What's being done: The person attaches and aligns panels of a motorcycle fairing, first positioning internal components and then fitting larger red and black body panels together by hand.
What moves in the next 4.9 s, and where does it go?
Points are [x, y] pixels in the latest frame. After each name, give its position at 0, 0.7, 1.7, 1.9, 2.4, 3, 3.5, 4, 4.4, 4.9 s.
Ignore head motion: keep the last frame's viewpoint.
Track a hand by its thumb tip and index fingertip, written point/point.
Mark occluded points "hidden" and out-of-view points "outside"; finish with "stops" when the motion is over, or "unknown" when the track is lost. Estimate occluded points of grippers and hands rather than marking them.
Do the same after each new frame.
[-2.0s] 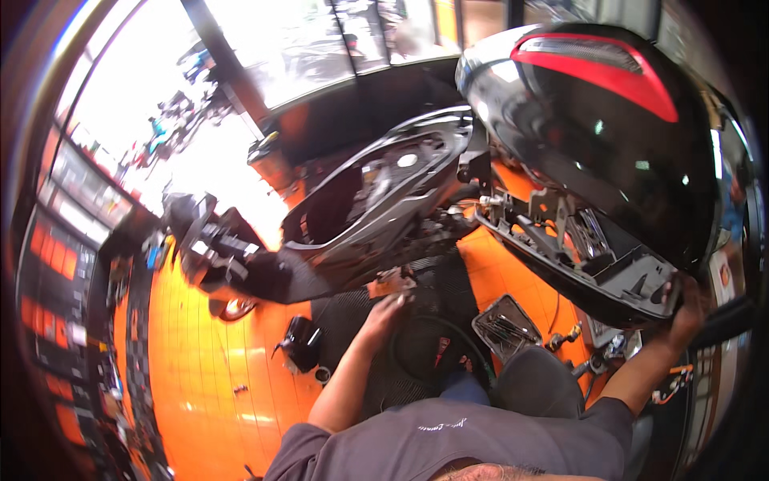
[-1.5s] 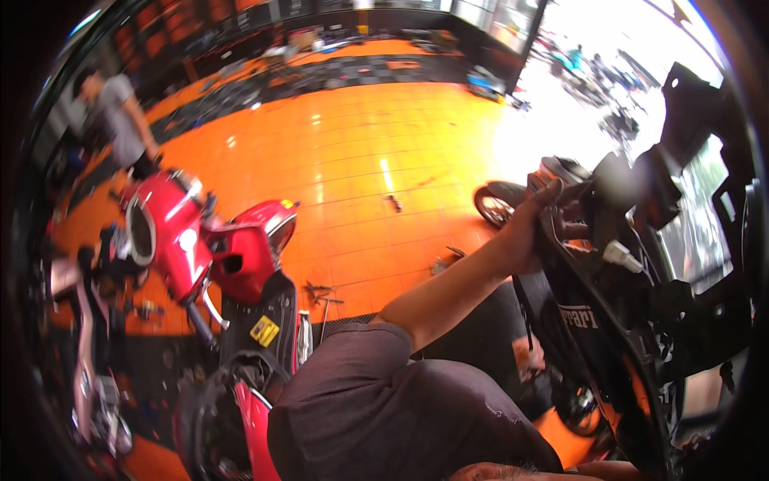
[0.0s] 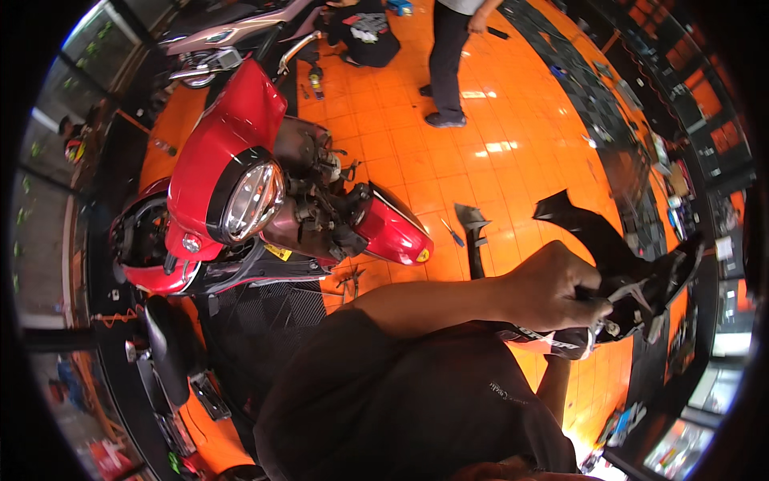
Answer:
black Ferrari-logo front fairing: [613, 289] [571, 136] [408, 202] [393, 204] [410, 207] [369, 207] [362, 209] [366, 204] [362, 183] [362, 181]
left hand: [602, 313]/[568, 309] [627, 127]/[623, 146] [345, 207]/[351, 219] [325, 228]/[333, 245] [322, 231]/[338, 242] [288, 247]/[310, 263] [280, 231]/[294, 234] [290, 236]/[303, 234] [316, 219]/[327, 219] [327, 210]/[341, 222]
right hand: [576, 306]/[576, 297] [581, 165]/[568, 166] [483, 206]/[485, 214] [486, 149]/[486, 157] [428, 146]/[419, 163] [388, 134]/[378, 152] [394, 138]/[385, 155] [391, 133]/[394, 148] [332, 93]/[331, 95] [320, 104]/[315, 99]

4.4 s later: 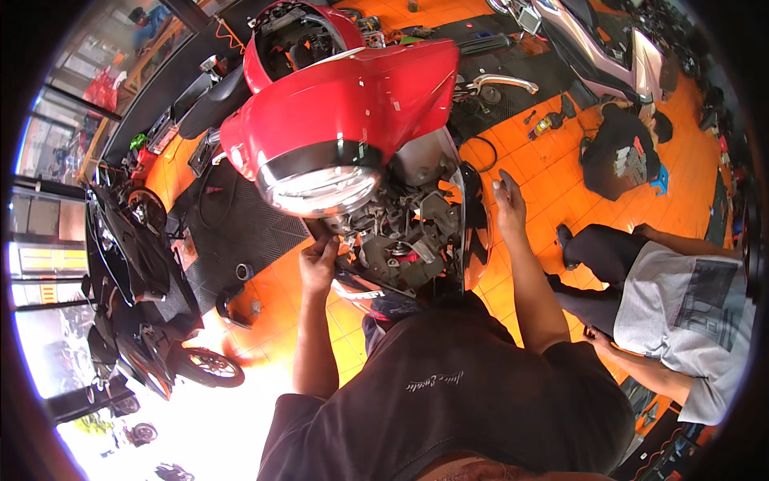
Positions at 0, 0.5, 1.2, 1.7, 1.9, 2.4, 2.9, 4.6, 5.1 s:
black Ferrari-logo front fairing: [406, 256] [405, 258] [412, 271] [412, 258] [412, 258] [412, 258] [412, 258] [409, 260] [413, 253]
left hand: [335, 236]/[343, 245] [343, 248]/[342, 263] [363, 253]/[358, 266] [416, 212]/[404, 206] [427, 197]/[421, 203] [420, 231]/[406, 226] [413, 232]/[409, 230] [393, 228]/[394, 226] [392, 214]/[391, 207]
right hand: [496, 182]/[502, 175] [472, 176]/[484, 162] [437, 213]/[447, 215] [438, 210]/[447, 211] [436, 212]/[448, 211] [431, 204]/[433, 191] [474, 190]/[466, 164] [419, 240]/[413, 238] [430, 231]/[415, 247]

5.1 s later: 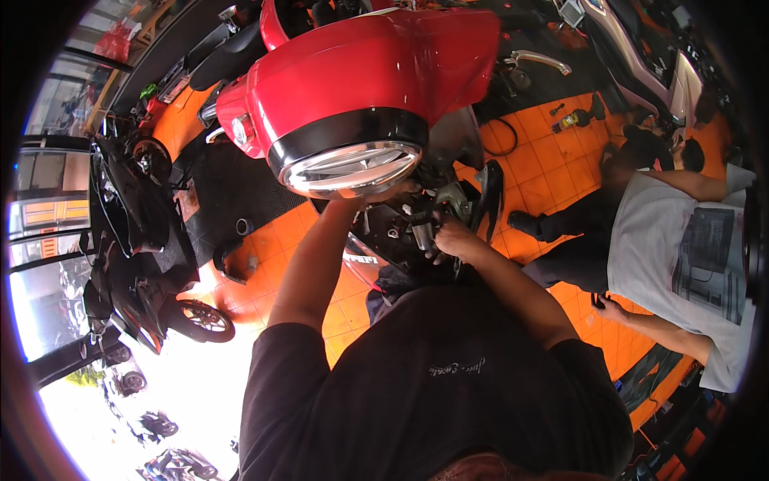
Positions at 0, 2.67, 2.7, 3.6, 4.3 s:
black Ferrari-logo front fairing: [415, 234] [400, 234] stops
left hand: [398, 193]/[398, 184] [402, 254]/[391, 242] [401, 254]/[392, 241] [404, 249]/[399, 235] [397, 243]/[392, 235]
right hand: [436, 214]/[418, 229] [414, 236]/[413, 223] [414, 236]/[412, 223] [418, 227]/[412, 223] [408, 228]/[399, 233]

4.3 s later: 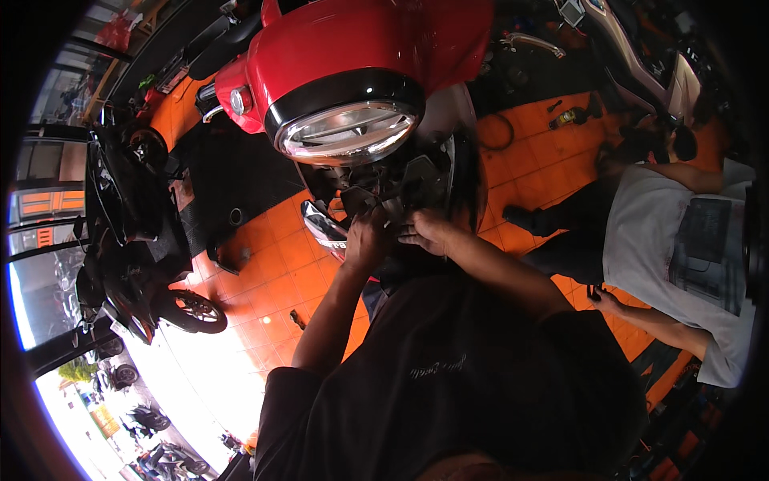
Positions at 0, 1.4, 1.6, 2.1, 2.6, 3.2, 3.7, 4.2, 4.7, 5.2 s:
black Ferrari-logo front fairing: [390, 214] [407, 221] [406, 220] [409, 222] [400, 223] stops
left hand: [389, 226]/[384, 217] [436, 216]/[434, 214] [438, 217]/[439, 214] [437, 221]/[440, 218] [425, 219]/[427, 218] [428, 244]/[426, 239] [425, 242]/[432, 232] [438, 240]/[437, 226] [421, 231]/[426, 223] [428, 225]/[428, 226]
right hand: [401, 212]/[391, 217] [458, 219]/[456, 204] [455, 219]/[453, 205] [458, 228]/[455, 213] [437, 238]/[438, 223] [437, 238]/[434, 219] [436, 225]/[434, 218] [438, 203]/[434, 194] [448, 237]/[440, 219] [441, 237]/[440, 219]

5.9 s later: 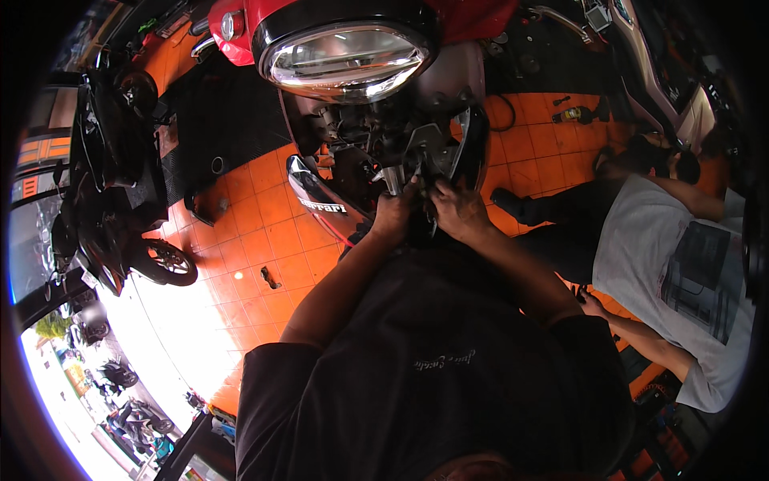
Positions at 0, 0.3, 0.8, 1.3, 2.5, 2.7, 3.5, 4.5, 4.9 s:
black Ferrari-logo front fairing: [386, 183] [388, 184] [392, 186] [394, 187] [395, 186] [401, 188] [411, 172] [415, 166] [405, 161]
left hand: [415, 187]/[418, 191] [418, 188]/[418, 189] [422, 191]/[422, 183] [425, 196]/[424, 181] [426, 190]/[423, 191] [435, 193]/[424, 197] [443, 166]/[447, 160] [447, 167]/[447, 151] [425, 182]/[430, 169]
right hand: [436, 203]/[431, 188] [434, 206]/[433, 190] [443, 204]/[441, 193] [437, 206]/[440, 194] [441, 214]/[440, 188] [444, 214]/[443, 189] [462, 192]/[464, 184] [463, 189]/[463, 183] [459, 181]/[453, 169]

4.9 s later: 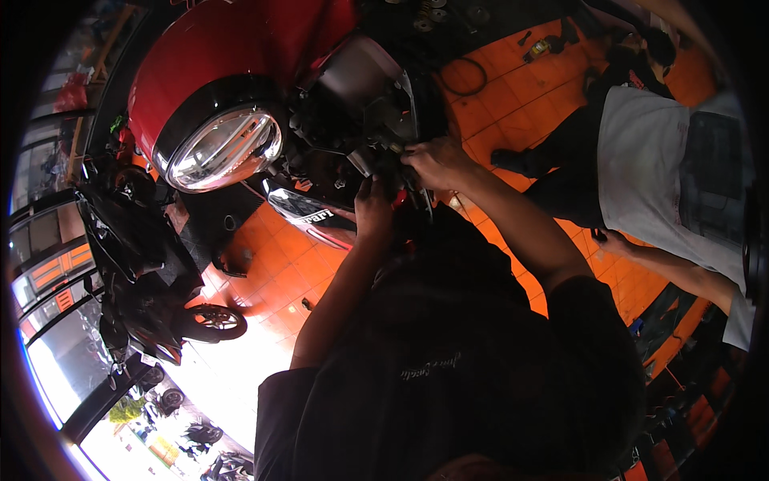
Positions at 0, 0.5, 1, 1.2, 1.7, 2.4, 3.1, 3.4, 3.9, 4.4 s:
black Ferrari-logo front fairing: [361, 174] [358, 168] [356, 169] [358, 167] [362, 168] [361, 168] [358, 167] [355, 166] [354, 167] [348, 165]
left hand: [387, 186]/[387, 172] [392, 189]/[394, 174] [383, 172]/[392, 166] [390, 186]/[394, 165] [385, 169]/[395, 168] [397, 182]/[391, 155] [380, 171]/[386, 154] [376, 176]/[385, 159] [373, 177]/[384, 165] [373, 180]/[378, 173]
right hand: [420, 173]/[411, 163] [417, 169]/[412, 162] [406, 188]/[404, 175] [402, 221]/[403, 216] [400, 225]/[394, 209] [411, 203]/[414, 186] [401, 190]/[400, 175] [397, 191]/[398, 173] [396, 188]/[396, 169] [392, 182]/[388, 168]

